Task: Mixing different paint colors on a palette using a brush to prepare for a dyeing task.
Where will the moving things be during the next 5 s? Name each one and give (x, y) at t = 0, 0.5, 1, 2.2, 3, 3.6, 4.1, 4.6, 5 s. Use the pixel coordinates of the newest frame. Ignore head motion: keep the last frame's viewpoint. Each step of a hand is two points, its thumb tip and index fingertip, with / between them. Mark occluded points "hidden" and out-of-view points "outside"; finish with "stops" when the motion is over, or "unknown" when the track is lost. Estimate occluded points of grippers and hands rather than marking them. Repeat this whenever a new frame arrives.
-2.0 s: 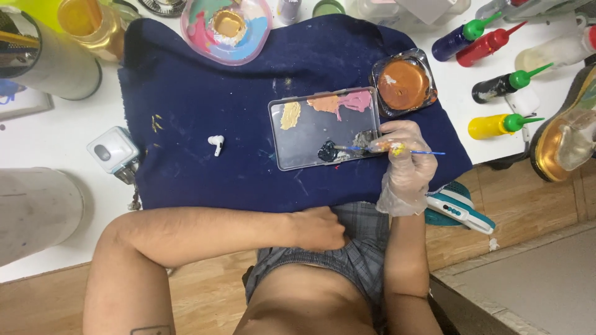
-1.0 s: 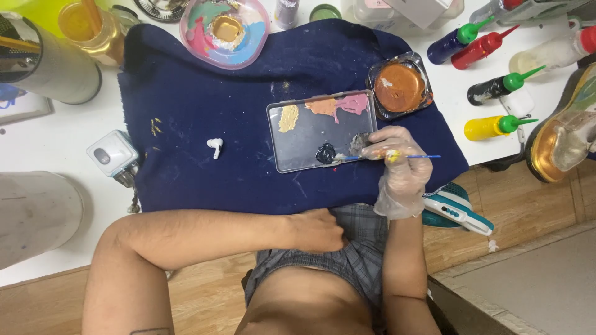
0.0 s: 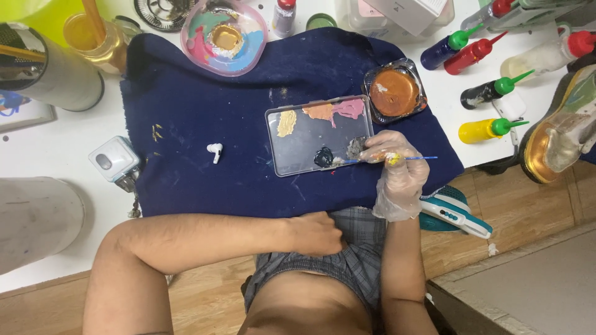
right hand: (388, 157)/(371, 161) (387, 155)/(371, 159) (387, 152)/(369, 155) (386, 160)/(373, 162) (400, 158)/(384, 158) (386, 160)/(372, 160) (381, 160)/(373, 160) (389, 156)/(377, 157) (396, 153)/(381, 157)

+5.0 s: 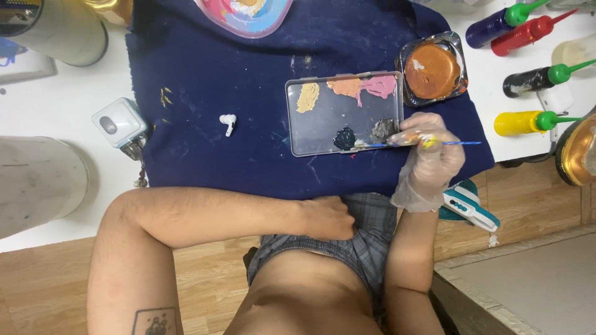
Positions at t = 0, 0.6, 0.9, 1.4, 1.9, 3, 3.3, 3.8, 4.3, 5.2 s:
thin blue paintbrush: (417, 144) (414, 143) (413, 146) (403, 142) (395, 160) (392, 159) (388, 158) (391, 162) (394, 162) (397, 156)
left hand: (341, 227)/(331, 231) (336, 227)/(330, 230) (345, 236)/(337, 236) (319, 138)/(308, 149) (289, 107)/(279, 117) (293, 98)/(293, 65) (294, 95)/(297, 66) (292, 100)/(296, 68) stops
right hand: (428, 142)/(408, 143) (427, 138)/(404, 142) (420, 142)/(403, 143) (388, 138)/(390, 135) (377, 153)/(378, 150) (384, 157)/(373, 149) (384, 152)/(373, 147) (383, 155)/(375, 151) (384, 152)/(378, 151) (385, 148)/(379, 147)

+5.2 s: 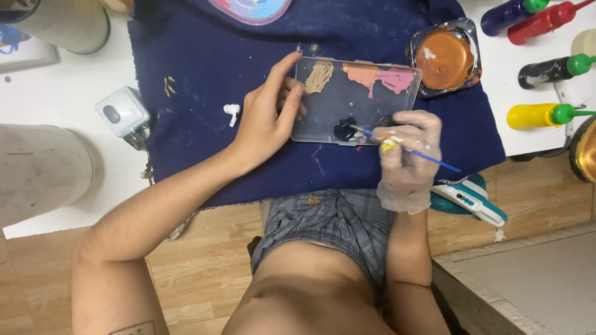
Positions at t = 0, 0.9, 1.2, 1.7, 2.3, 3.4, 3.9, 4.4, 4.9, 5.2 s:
thin blue paintbrush: (404, 148) (408, 147) (412, 146) (400, 149) (405, 149) (416, 147) (408, 148) (409, 144) (416, 144) (417, 144)
right hand: (392, 140)/(386, 139) (394, 140)/(393, 134) (411, 144)/(399, 137) (407, 152)/(398, 145) (408, 150)/(402, 145) (414, 151)/(401, 146) (411, 148)/(399, 143) (412, 148)/(401, 143) (420, 146)/(410, 142) (422, 147)/(414, 144)

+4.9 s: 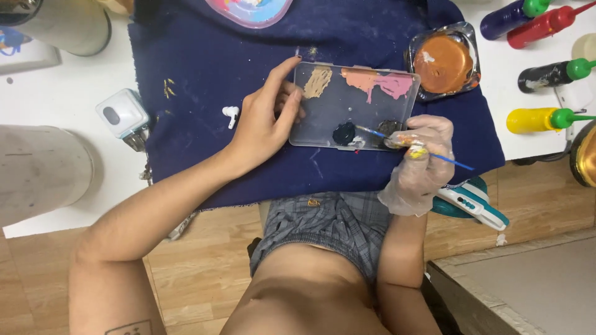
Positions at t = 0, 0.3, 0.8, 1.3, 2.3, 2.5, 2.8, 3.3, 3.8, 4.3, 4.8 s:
thin blue paintbrush: (413, 147) (415, 147) (419, 151) (412, 152) (413, 151) (406, 154) (408, 154) (398, 152) (411, 150) stops
right hand: (418, 149)/(408, 145) (419, 150)/(412, 147) (423, 152)/(415, 146) (413, 154)/(400, 147) (415, 150)/(405, 145) (409, 151)/(399, 148) (409, 152)/(399, 148) (405, 153)/(396, 149) (412, 157)/(399, 148) stops

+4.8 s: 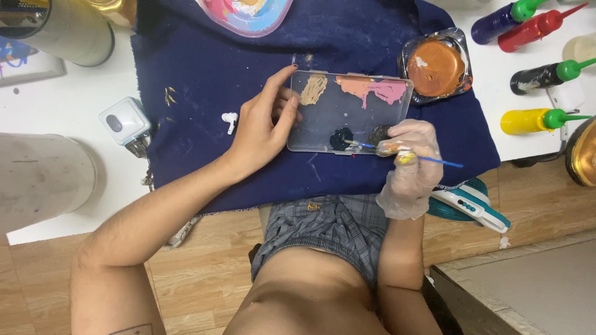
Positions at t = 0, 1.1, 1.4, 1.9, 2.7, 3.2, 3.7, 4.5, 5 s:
thin blue paintbrush: (402, 154) (400, 152) (408, 152) (419, 148) (431, 149) (448, 155) (441, 153) (435, 145) (430, 150)
left hand: (291, 100)/(294, 67) (287, 102)/(291, 68) (284, 102)/(291, 68) (279, 103)/(292, 68) (280, 103)/(293, 68) (283, 102)/(293, 71) stops
right hand: (404, 155)/(393, 149) (405, 154)/(391, 149) (413, 156)/(398, 148) (430, 159)/(423, 146) (442, 150)/(433, 140) (463, 155)/(455, 151) (459, 157)/(443, 154) (458, 146)/(442, 145) (445, 148)/(438, 147)

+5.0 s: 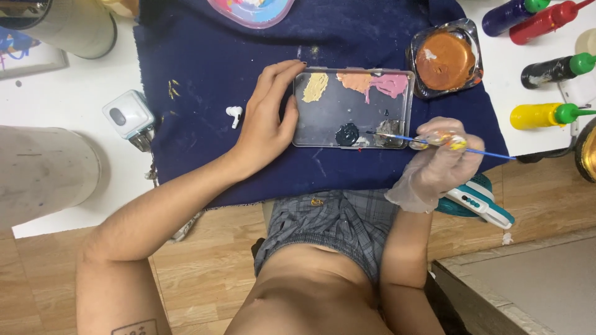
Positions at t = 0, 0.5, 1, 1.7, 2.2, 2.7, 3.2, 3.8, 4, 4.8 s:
thin blue paintbrush: (440, 144) (450, 148) (451, 148) (430, 139) (422, 144) (429, 143) (436, 148) (445, 141) (430, 134) (414, 128)
left hand: (291, 98)/(304, 66) (290, 98)/(303, 66) (296, 100)/(304, 67) (294, 99)/(304, 66) (293, 100)/(304, 65) (291, 103)/(306, 64) (292, 102)/(305, 64) (287, 101)/(306, 66) (279, 102)/(304, 67) (265, 107)/(297, 66)
right hand: (455, 142)/(447, 141) (466, 147)/(460, 146) (474, 144)/(460, 144) (438, 138)/(433, 136) (430, 143)/(419, 139) (441, 145)/(426, 141) (445, 147)/(429, 143) (458, 137)/(453, 137) (427, 136)/(446, 138) (423, 135)/(428, 125)

